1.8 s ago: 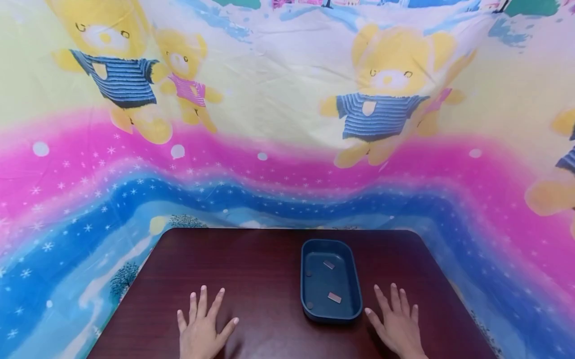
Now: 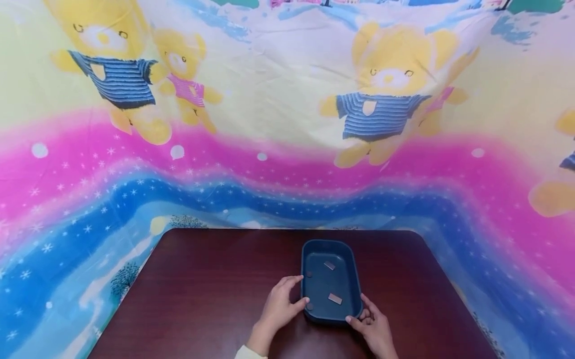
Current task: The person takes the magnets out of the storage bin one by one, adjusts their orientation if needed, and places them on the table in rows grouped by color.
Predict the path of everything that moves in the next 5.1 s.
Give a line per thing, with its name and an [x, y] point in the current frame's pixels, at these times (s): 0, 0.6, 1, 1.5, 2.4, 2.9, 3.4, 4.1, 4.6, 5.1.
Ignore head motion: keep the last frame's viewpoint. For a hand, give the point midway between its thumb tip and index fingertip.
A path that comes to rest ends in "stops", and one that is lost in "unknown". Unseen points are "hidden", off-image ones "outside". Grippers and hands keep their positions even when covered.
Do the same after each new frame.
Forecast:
rectangular metallic magnet: [335, 298] [335, 298] [335, 298] [335, 298] [338, 303] [340, 302] [341, 302] [345, 296] [321, 289] [294, 280]
left hand: [309, 288] [335, 292] [338, 300] [335, 301] [336, 309] [338, 305] [343, 305] [348, 299] [324, 291] [296, 283]

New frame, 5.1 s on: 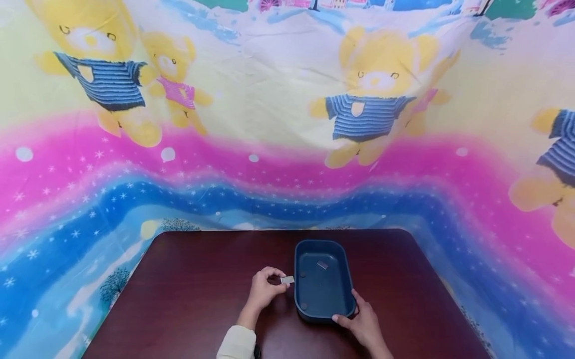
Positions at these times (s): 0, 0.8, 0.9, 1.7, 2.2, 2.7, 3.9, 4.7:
rectangular metallic magnet: [287, 280] [275, 280] [276, 281] [275, 283] [275, 284] [275, 283] hidden hidden
left hand: [289, 283] [278, 283] [278, 282] [277, 284] [275, 285] [274, 285] [298, 271] [321, 263]

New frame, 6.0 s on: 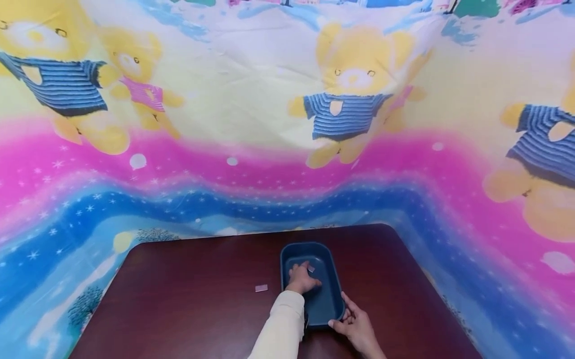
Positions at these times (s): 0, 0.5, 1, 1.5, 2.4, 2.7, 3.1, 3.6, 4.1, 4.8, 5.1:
rectangular metallic magnet: [310, 267] [312, 270] [321, 284] [322, 287] [323, 291] [323, 291] [326, 291] [323, 290] [318, 289] [301, 290] [288, 288]
left hand: [318, 274] [318, 280] [318, 284] [322, 291] [324, 294] [325, 293] [326, 295] [326, 293] [321, 292] [303, 292] [289, 291]

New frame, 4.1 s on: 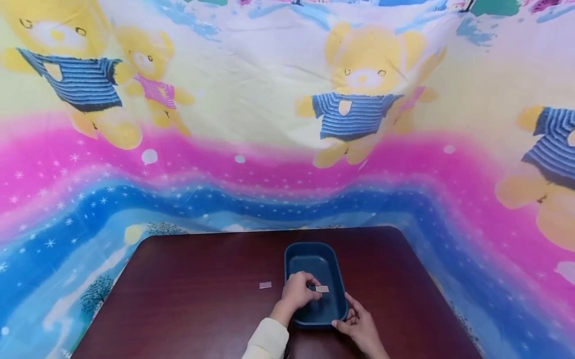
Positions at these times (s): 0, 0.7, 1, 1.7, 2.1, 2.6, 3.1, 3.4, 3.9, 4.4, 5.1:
rectangular metallic magnet: [322, 289] [305, 289] [292, 286] [254, 286] [239, 289] [233, 289] [233, 292] [228, 289] stops
left hand: [324, 292] [306, 291] [293, 289] [256, 289] [240, 291] [234, 292] [233, 295] [228, 292] [227, 290] [226, 288] [246, 287]

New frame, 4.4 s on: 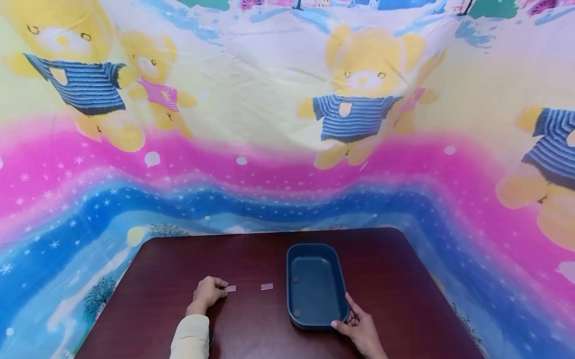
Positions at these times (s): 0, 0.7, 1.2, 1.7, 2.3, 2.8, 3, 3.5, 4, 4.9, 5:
round gray magnet: [295, 279] [295, 279] [295, 279] [295, 279] hidden hidden hidden hidden hidden [319, 287] [319, 286]
left hand: [228, 290] [247, 288] [273, 293] [295, 293] [313, 295] [325, 299] [324, 301] [322, 286] [318, 284] [322, 290] [323, 290]

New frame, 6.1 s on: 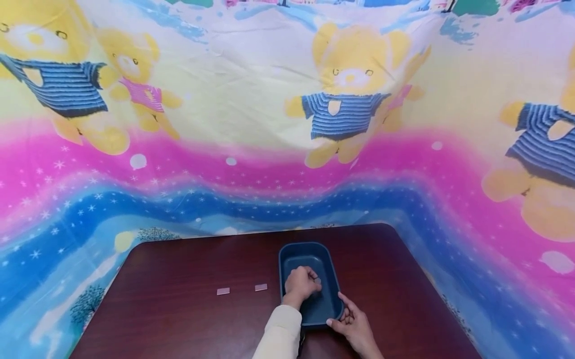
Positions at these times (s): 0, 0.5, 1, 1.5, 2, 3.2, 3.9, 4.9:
round gray magnet: [317, 281] [319, 276] [320, 280] [302, 294] [283, 306] [267, 318] [265, 321] hidden
left hand: [322, 285] [325, 278] [324, 283] [305, 296] [285, 310] [269, 322] [267, 325] [287, 303]

